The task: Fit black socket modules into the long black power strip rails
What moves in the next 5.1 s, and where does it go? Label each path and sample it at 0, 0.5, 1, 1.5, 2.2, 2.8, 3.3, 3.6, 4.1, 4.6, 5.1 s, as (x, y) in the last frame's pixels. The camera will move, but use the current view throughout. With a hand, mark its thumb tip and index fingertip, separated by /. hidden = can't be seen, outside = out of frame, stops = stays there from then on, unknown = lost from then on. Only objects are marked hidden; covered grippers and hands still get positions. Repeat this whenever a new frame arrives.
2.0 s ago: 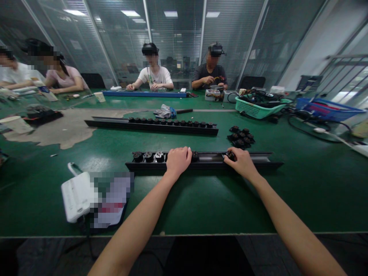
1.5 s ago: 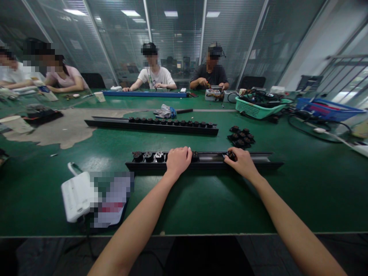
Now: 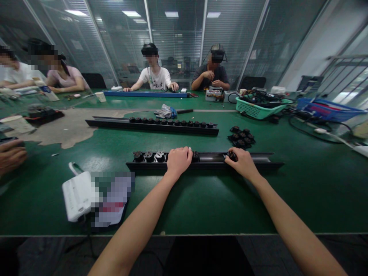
black socket module: (232, 156) (233, 156) (234, 156) (236, 156) (236, 156) (237, 154) (238, 155) stops
right hand: (226, 157)/(228, 155) (227, 157)/(228, 155) (228, 157)/(229, 155) (230, 157)/(232, 155) (229, 155)/(233, 155) (231, 155)/(235, 154) (232, 154)/(235, 154) stops

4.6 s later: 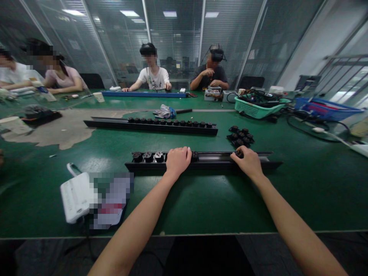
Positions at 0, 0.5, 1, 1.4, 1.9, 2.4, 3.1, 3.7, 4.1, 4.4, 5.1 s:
black socket module: (239, 154) (239, 154) (239, 154) (240, 154) (241, 153) (242, 153) (244, 154) (245, 153) stops
right hand: (233, 154)/(236, 154) (233, 153)/(236, 154) (233, 154)/(237, 153) (233, 154)/(237, 154) (234, 153)/(238, 153) (235, 153)/(239, 153) (237, 153)/(241, 153) (238, 153)/(242, 153) stops

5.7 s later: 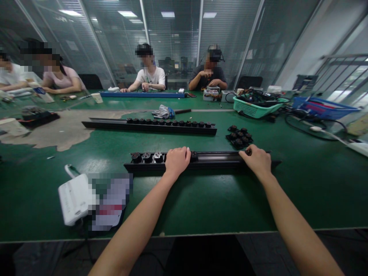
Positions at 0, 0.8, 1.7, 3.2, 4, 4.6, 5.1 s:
black socket module: (248, 153) (249, 153) (250, 152) (255, 154) (258, 154) stops
right hand: (241, 151)/(246, 153) (242, 152)/(247, 153) (243, 153)/(247, 153) (247, 152)/(251, 152) (250, 151)/(256, 153) (251, 151)/(257, 153) (253, 151)/(259, 153)

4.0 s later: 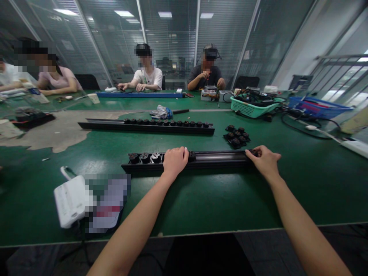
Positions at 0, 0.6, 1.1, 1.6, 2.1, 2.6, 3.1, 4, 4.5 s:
black socket module: (255, 153) (256, 154) (257, 154) (260, 153) (261, 153) (262, 153) (263, 153) (268, 153) (270, 153)
right hand: (247, 150)/(253, 152) (249, 150)/(254, 152) (251, 150)/(256, 152) (253, 151)/(258, 153) (255, 151)/(260, 152) (256, 151)/(261, 152) (257, 151)/(262, 152) (262, 151)/(268, 152) (262, 151)/(269, 152)

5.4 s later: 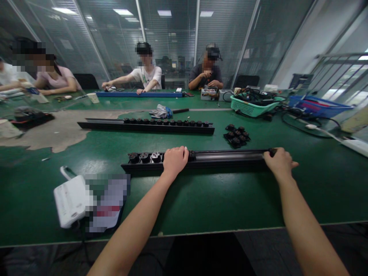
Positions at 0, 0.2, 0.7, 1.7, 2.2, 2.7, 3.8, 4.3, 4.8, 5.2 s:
black socket module: (273, 153) (274, 152) (277, 153) hidden hidden (229, 144) stops

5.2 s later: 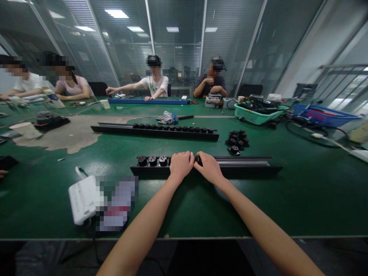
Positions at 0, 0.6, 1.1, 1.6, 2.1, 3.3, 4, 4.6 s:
black socket module: (198, 159) (199, 159) (201, 160) (204, 160) (206, 160) stops
right hand: (195, 162)/(196, 160) (196, 161)/(198, 158) (197, 162)/(198, 157) (200, 162)/(200, 158) (202, 162)/(202, 158) (201, 160)/(204, 158) stops

